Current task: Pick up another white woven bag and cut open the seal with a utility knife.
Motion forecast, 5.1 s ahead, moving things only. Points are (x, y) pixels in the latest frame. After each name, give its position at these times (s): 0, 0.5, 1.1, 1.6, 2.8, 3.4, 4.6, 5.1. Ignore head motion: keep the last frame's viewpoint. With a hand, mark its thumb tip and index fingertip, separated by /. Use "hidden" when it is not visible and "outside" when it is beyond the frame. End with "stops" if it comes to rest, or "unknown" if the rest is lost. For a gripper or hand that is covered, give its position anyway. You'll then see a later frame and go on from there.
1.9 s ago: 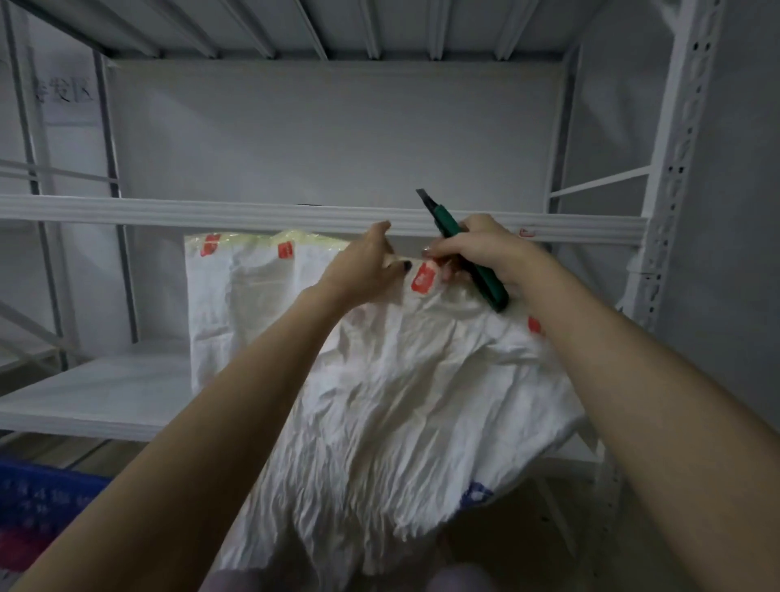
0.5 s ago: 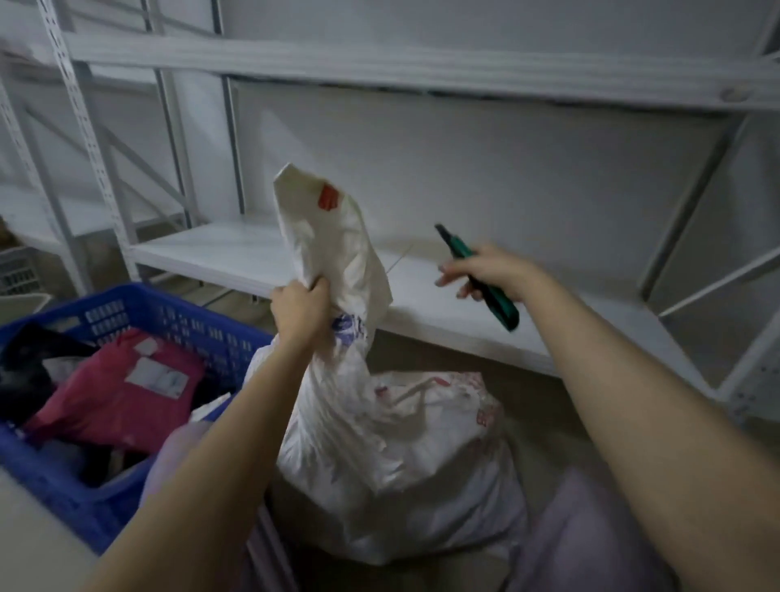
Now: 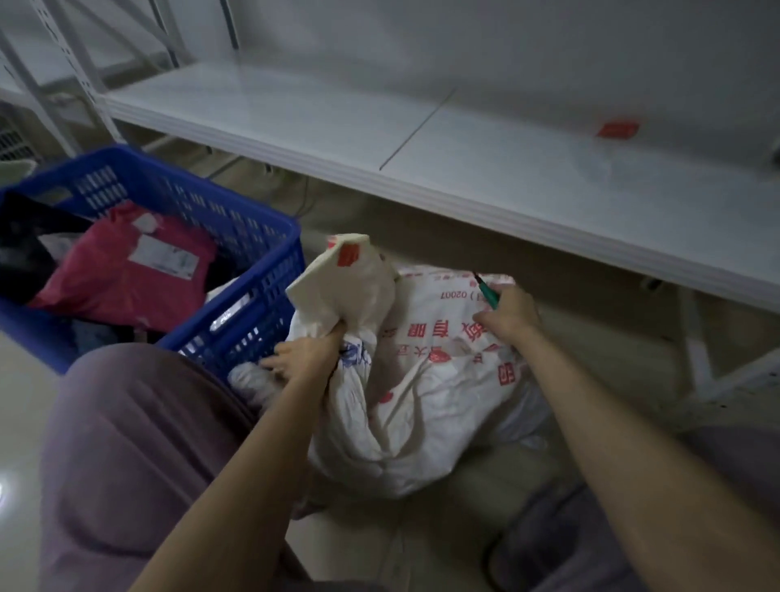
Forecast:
white woven bag with red print: (396, 372) (415, 363) (454, 355) (452, 346) (460, 362) (478, 358) (451, 272) (448, 291)
green utility knife: (494, 300) (520, 334) (544, 351) (545, 363) (499, 298) (551, 190) (745, 171) (692, 83)
left hand: (340, 318)/(279, 354) (368, 315)/(374, 326) (375, 281)/(336, 289) (427, 362)/(431, 365) (415, 297)/(418, 301) (461, 351)/(449, 364) outside (403, 15)/(386, 27)
right hand: (476, 314)/(485, 289) (505, 352)/(515, 335) (506, 360)/(518, 354) (515, 358)/(523, 347) (483, 300)/(483, 285) (542, 197)/(525, 197) (740, 149)/(742, 145) (641, 44)/(635, 38)

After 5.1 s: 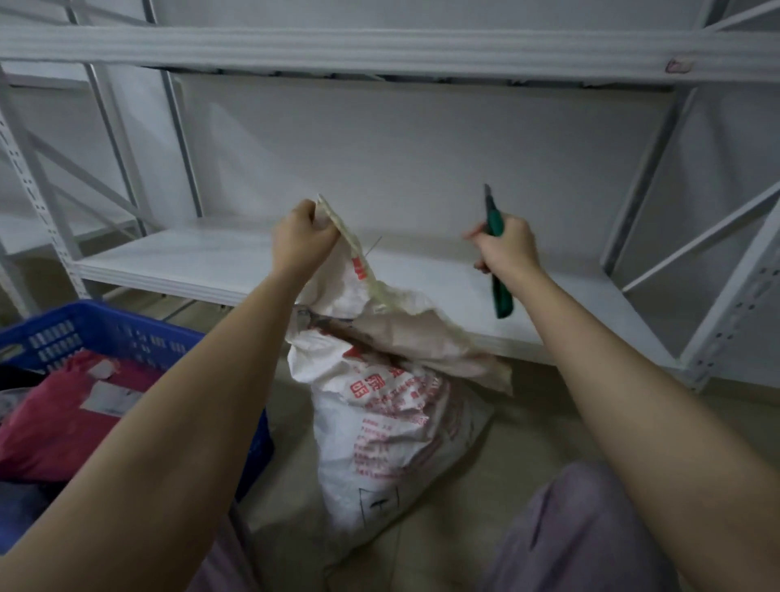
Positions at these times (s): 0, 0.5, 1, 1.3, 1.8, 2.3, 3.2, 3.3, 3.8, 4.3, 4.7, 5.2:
white woven bag with red print: (384, 391) (371, 391) (359, 396) (356, 389) (359, 383) (361, 385) (358, 381) (358, 381) (359, 383) (358, 388) (360, 391) (358, 385)
green utility knife: (497, 251) (397, 309) (388, 367) (391, 368) (394, 363) (394, 364) (390, 359) (389, 359) (387, 361) (380, 372) (379, 376) (409, 374)
left hand: (333, 223)/(323, 229) (332, 279)/(336, 267) (344, 338)/(347, 335) (331, 335)/(343, 331) (332, 331)/(342, 335) (334, 331)/(343, 334) (337, 326)/(343, 325) (337, 326)/(343, 324) (338, 327)/(343, 327) (333, 335)/(336, 336) (328, 344)/(332, 344) (313, 320)/(316, 317)
right hand: (467, 234)/(463, 231) (368, 296)/(371, 301) (356, 369)/(361, 366) (368, 360)/(363, 354) (367, 351)/(374, 368) (365, 351)/(377, 371) (362, 346)/(370, 366) (362, 346)/(370, 366) (358, 349)/(370, 369) (351, 363)/(368, 383) (348, 364)/(371, 380) (376, 359)/(395, 373)

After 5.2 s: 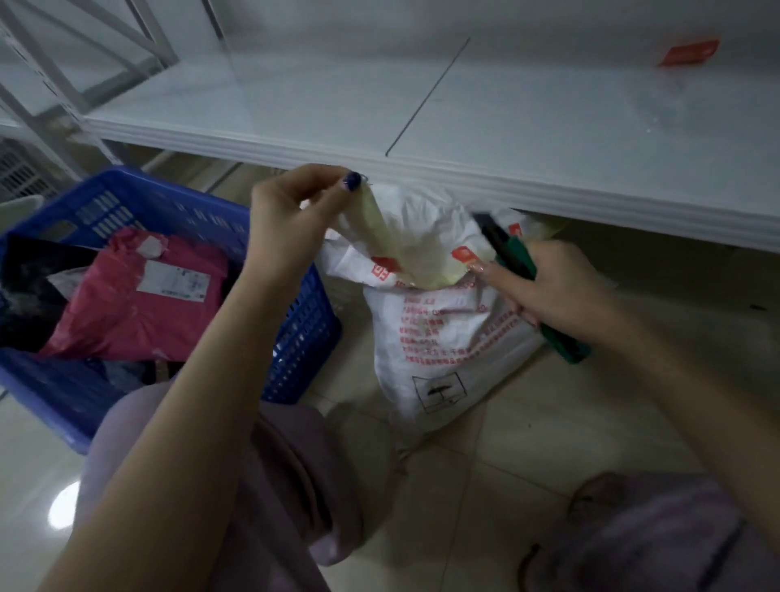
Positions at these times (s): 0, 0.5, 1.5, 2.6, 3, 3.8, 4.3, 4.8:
white woven bag with red print: (439, 299) (441, 307) (426, 315) stops
green utility knife: (530, 283) (435, 206) (441, 251) (432, 271) (444, 287) (432, 284) (422, 264) (417, 268)
left hand: (358, 188)/(362, 182) (355, 198)/(362, 192) (324, 186)/(334, 186) (345, 216)/(349, 219) (354, 221)/(359, 224) (340, 224)/(334, 199) (339, 211)/(340, 210) (317, 226)/(317, 238)
right hand: (471, 255)/(503, 279) (381, 215)/(411, 206) (387, 225)/(410, 251) (378, 264)/(415, 283) (391, 284)/(430, 299) (401, 281)/(402, 269) (401, 259)/(415, 246) (398, 265)/(406, 243)

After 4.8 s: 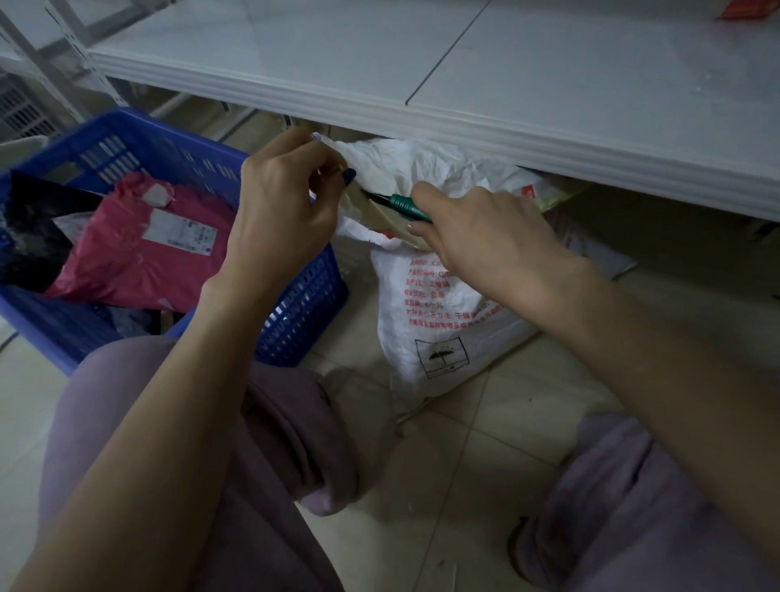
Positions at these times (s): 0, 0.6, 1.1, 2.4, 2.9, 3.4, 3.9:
white woven bag with red print: (439, 275) (452, 274) (446, 272) (449, 277) stops
green utility knife: (433, 220) (459, 251) (436, 173) (426, 146) (470, 181) (461, 212) (442, 213)
left hand: (329, 166)/(328, 180) (270, 131)/(278, 134) (330, 156)/(327, 138) (361, 179)/(345, 191) (336, 171)/(342, 182) (347, 178)/(351, 183) (351, 184)/(349, 181)
right hand: (413, 214)/(423, 192) (436, 245)/(443, 225) (383, 198)/(405, 190) (372, 201)/(399, 163) (445, 173)/(449, 183) (442, 211)/(442, 204) (424, 210)/(435, 205)

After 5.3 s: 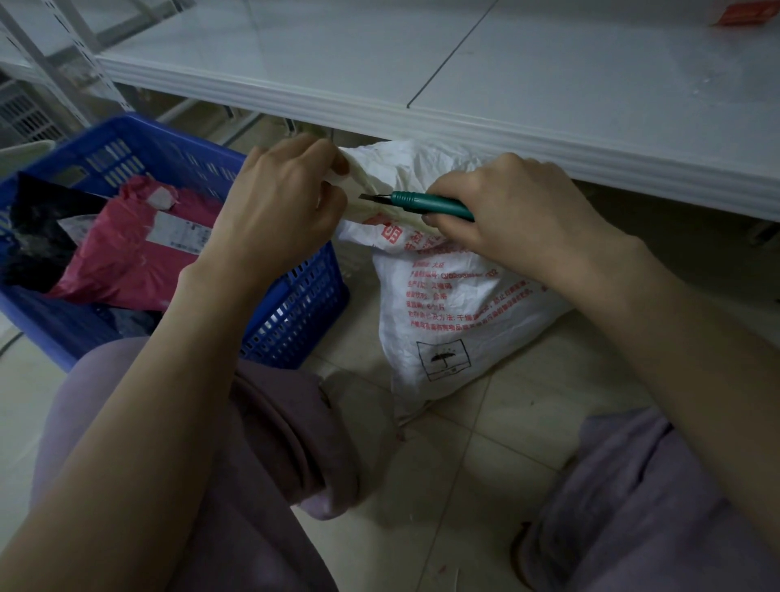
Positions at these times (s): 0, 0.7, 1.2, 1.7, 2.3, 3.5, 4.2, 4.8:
green utility knife: (441, 205) (491, 195) (441, 201) (437, 206) (475, 199) (446, 202) (458, 173) (480, 148)
left hand: (329, 180)/(336, 166) (263, 150)/(282, 134) (304, 173)/(320, 154) (311, 173)/(327, 161) (285, 173)/(309, 140) (286, 183)/(314, 143) (290, 173)/(308, 179) (344, 179)/(352, 162)
right hand: (424, 204)/(429, 189) (470, 202)/(466, 184) (425, 200)/(414, 183) (414, 206)/(412, 193) (450, 204)/(456, 202) (426, 217)/(447, 215) (438, 207)/(445, 197) (436, 220)/(474, 188)

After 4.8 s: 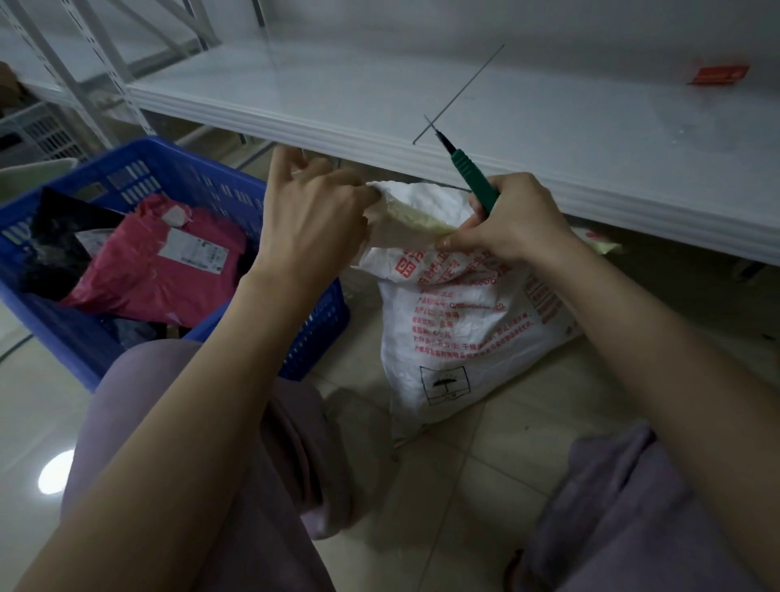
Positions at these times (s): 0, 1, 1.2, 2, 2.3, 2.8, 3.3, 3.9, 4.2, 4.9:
green utility knife: (478, 183) (464, 233) (470, 236) (455, 245) (455, 252) (460, 243) (461, 248) (465, 244) (472, 240) (486, 183)
left hand: (356, 205)/(363, 191) (364, 222)/(370, 213) (369, 251)/(367, 214) (360, 244)/(366, 231) (350, 238)/(353, 232) (351, 255)/(353, 239) (348, 258)/(351, 240) (346, 260)/(344, 240) (345, 241)/(326, 219) (331, 231)/(326, 201)
right hand: (437, 244)/(473, 217) (462, 241)/(466, 231) (474, 250)/(467, 231) (451, 245)/(445, 231) (444, 260)/(445, 246) (451, 251)/(439, 230) (451, 250)/(441, 230) (454, 246)/(440, 222) (463, 249)/(451, 222) (470, 215)/(477, 189)

